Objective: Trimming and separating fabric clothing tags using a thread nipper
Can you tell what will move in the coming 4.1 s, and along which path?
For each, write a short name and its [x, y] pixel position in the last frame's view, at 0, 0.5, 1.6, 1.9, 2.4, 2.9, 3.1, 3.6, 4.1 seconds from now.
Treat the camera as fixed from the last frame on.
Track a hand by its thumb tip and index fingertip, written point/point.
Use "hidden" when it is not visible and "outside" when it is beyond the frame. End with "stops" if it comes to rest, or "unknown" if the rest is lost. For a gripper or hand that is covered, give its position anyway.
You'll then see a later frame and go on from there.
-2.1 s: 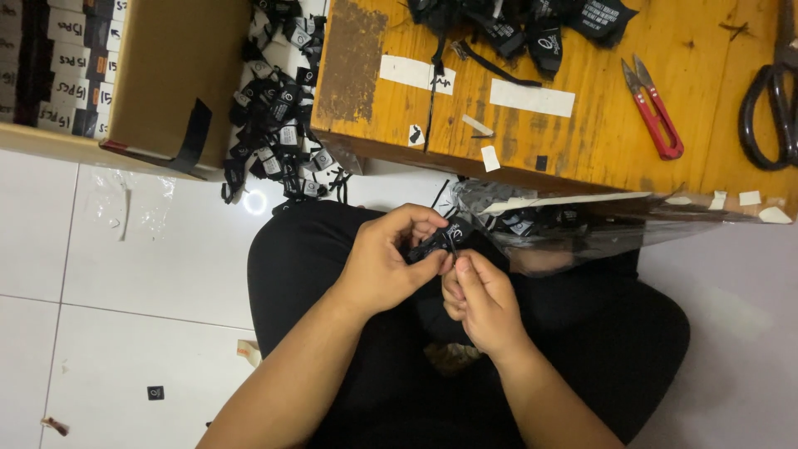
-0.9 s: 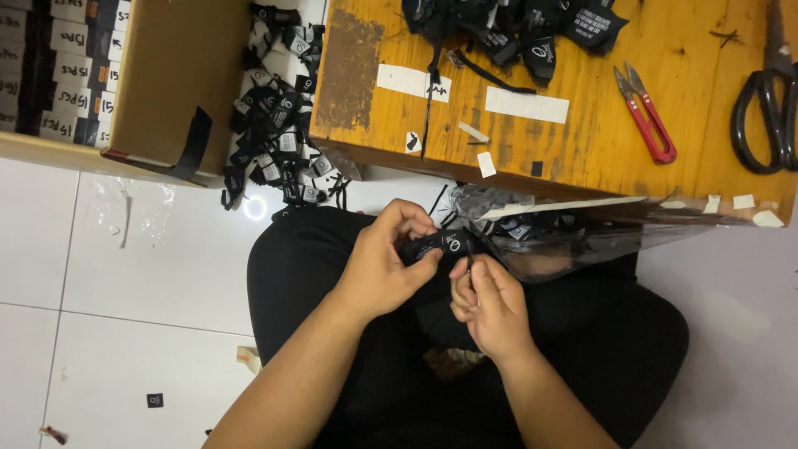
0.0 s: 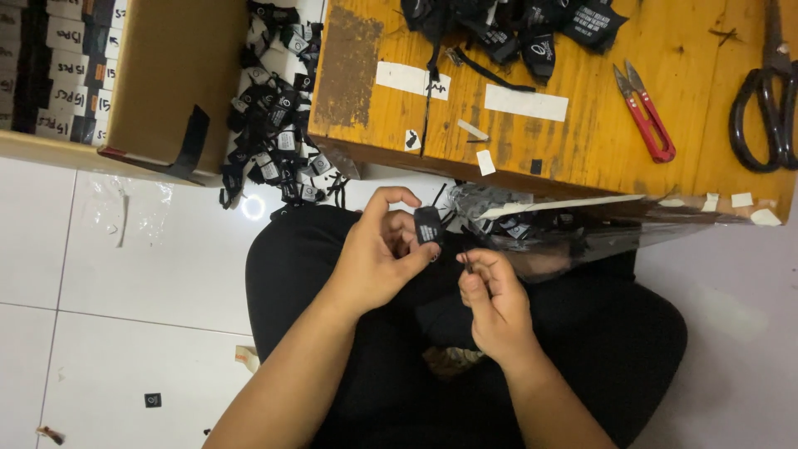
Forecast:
black fabric tag bunch with white print: [428, 228] [451, 260] [442, 249] [442, 251] [442, 255] stops
black thread nipper with white handle label: [470, 267] [496, 261] [484, 301] [474, 296] [470, 288] [466, 282] [467, 282] [466, 281] [471, 285]
left hand: [429, 247]/[416, 208] [445, 283]/[437, 226] [443, 276]/[448, 253] [442, 275]/[449, 251] [443, 277]/[451, 253] [447, 279]/[452, 255] stops
right hand: [470, 272]/[457, 258] [462, 269]/[466, 247] [490, 289]/[459, 295] [482, 284]/[452, 295] [478, 280]/[451, 292] [473, 280]/[453, 292] [470, 280]/[452, 291] [471, 273]/[452, 296] [478, 275]/[454, 295]

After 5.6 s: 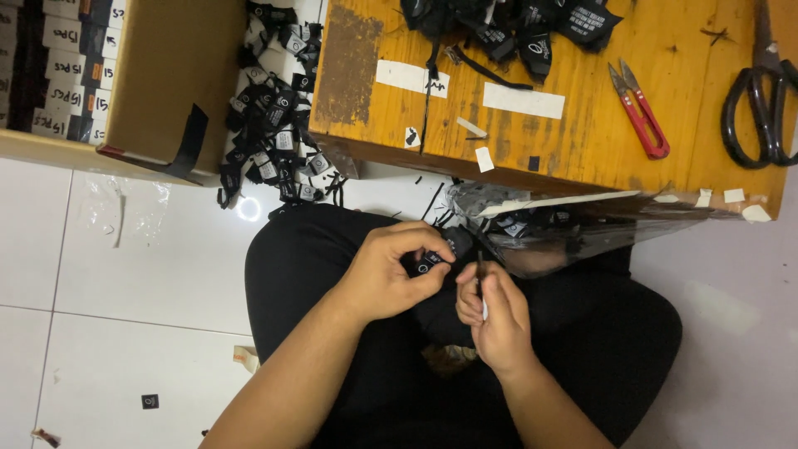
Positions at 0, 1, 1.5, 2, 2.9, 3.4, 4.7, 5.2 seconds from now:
black fabric tag bunch with white print: [435, 257] [448, 259] [446, 263] [452, 258] [441, 246] [434, 254] stops
black thread nipper with white handle label: [483, 287] [509, 273] [508, 272] [514, 281] hidden hidden [467, 272] [465, 270]
left hand: [443, 272]/[449, 261] [454, 274]/[451, 263] [456, 275]/[458, 267] [447, 258]/[450, 249] [453, 249]/[454, 247] [446, 254]/[450, 257] stops
right hand: [491, 275]/[461, 278] [481, 273]/[477, 264] [485, 270]/[476, 272] [478, 283]/[484, 260] outside outside [475, 273]/[446, 279] [472, 271]/[445, 277]

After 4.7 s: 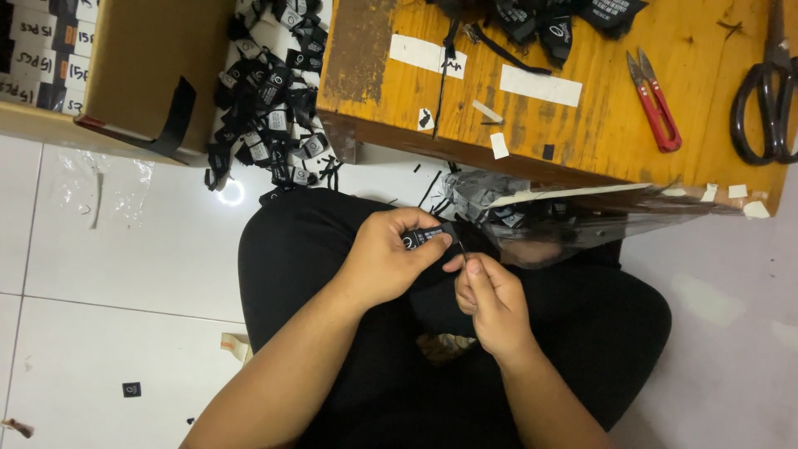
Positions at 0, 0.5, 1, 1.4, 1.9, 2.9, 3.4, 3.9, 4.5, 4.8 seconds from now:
black fabric tag bunch with white print: [430, 236] [431, 236] [433, 237] [432, 237] [432, 236] [440, 250] [441, 250] [442, 250] [438, 247] [438, 245]
left hand: [443, 242]/[442, 239] [444, 241]/[443, 239] [443, 242]/[445, 239] [445, 243]/[444, 240] [445, 243]/[444, 240] [453, 251]/[461, 254] [454, 251]/[461, 254] [454, 251]/[461, 254] [451, 248]/[458, 247] [448, 244]/[457, 244]
right hand: [475, 259]/[444, 265] [472, 257]/[443, 263] [471, 256]/[442, 264] [471, 256]/[442, 264] [471, 257]/[443, 263] [477, 255]/[451, 274] [477, 251]/[457, 283] [476, 253]/[458, 283] [485, 254]/[457, 267] [487, 256]/[455, 264]

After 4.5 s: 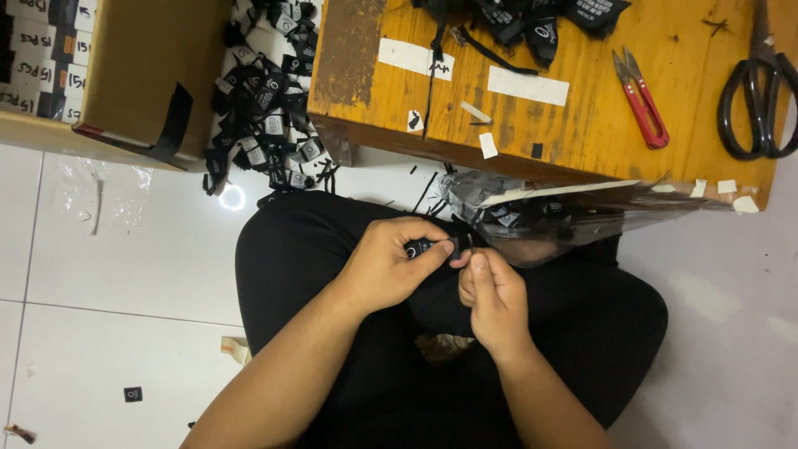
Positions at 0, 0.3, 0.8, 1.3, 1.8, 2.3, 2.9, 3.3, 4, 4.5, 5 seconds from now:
black thread nipper with white handle label: [473, 253] [472, 253] [462, 257] [463, 256] [476, 253] [496, 264] [506, 266] [494, 265] [499, 261] [498, 268] [480, 265]
left hand: [445, 248]/[452, 247] [442, 245]/[451, 245] [447, 248]/[451, 248] [447, 250]/[454, 250] [447, 247]/[449, 243] [449, 268]/[446, 279] [435, 262]/[440, 262] [445, 264]/[438, 253] [450, 253]/[451, 242] [450, 245]/[445, 243] [443, 240]/[441, 234]
right hand: [480, 254]/[453, 267] [482, 256]/[451, 265] [469, 257]/[443, 264] [469, 257]/[443, 264] [484, 255]/[457, 259] [464, 256]/[468, 249] [485, 253]/[492, 236] [460, 261]/[467, 253] [465, 254]/[470, 247] [463, 256]/[486, 232] [449, 264]/[455, 250]

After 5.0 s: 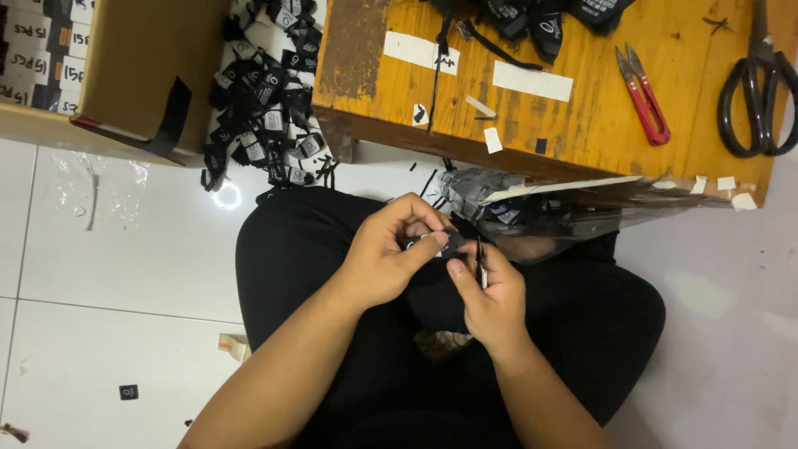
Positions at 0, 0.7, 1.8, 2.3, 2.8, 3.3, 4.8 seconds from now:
black thread nipper with white handle label: [480, 263] [472, 274] [462, 261] stops
right hand: [448, 262]/[454, 248] [481, 260]/[445, 271] [474, 258]/[440, 271] [470, 258]/[438, 269] [470, 258]/[438, 268] [470, 254]/[440, 271] [475, 254]/[444, 271]

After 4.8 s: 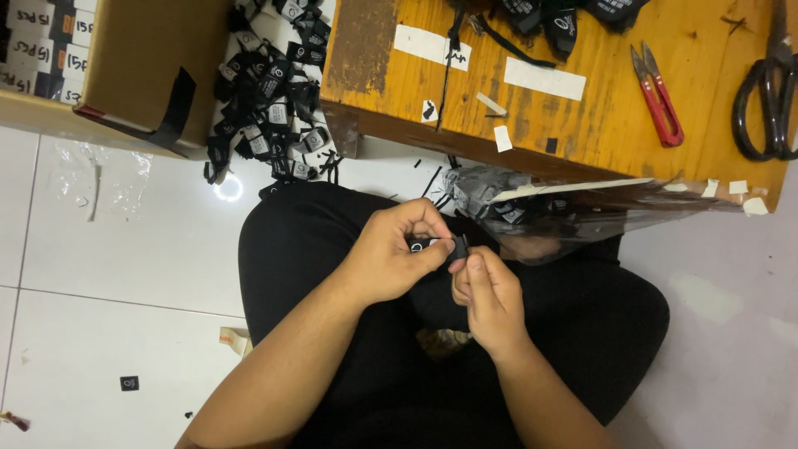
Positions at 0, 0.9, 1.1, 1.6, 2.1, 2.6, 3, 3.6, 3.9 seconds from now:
black fabric tag bunch with white print: [438, 246] [438, 255] [437, 254] [437, 248] [456, 249] [448, 253] [444, 255] [443, 256] [458, 245]
black thread nipper with white handle label: [469, 256] [490, 272] [495, 271] [511, 267] [501, 274] [493, 284] [496, 283] [497, 266] [502, 267]
left hand: [448, 248]/[447, 244] [451, 256]/[446, 251] [451, 255]/[448, 250] [453, 249]/[451, 244] [451, 246]/[456, 229] [455, 259]/[455, 223] [444, 249]/[458, 215] [448, 249]/[468, 216] [462, 255]/[467, 206]
right hand: [479, 253]/[447, 270] [466, 271]/[460, 249] [462, 268]/[463, 251] [482, 258]/[488, 228] [464, 261]/[471, 255] [459, 266]/[464, 261] [462, 264]/[464, 257] [457, 259]/[469, 256] [467, 255]/[476, 254]

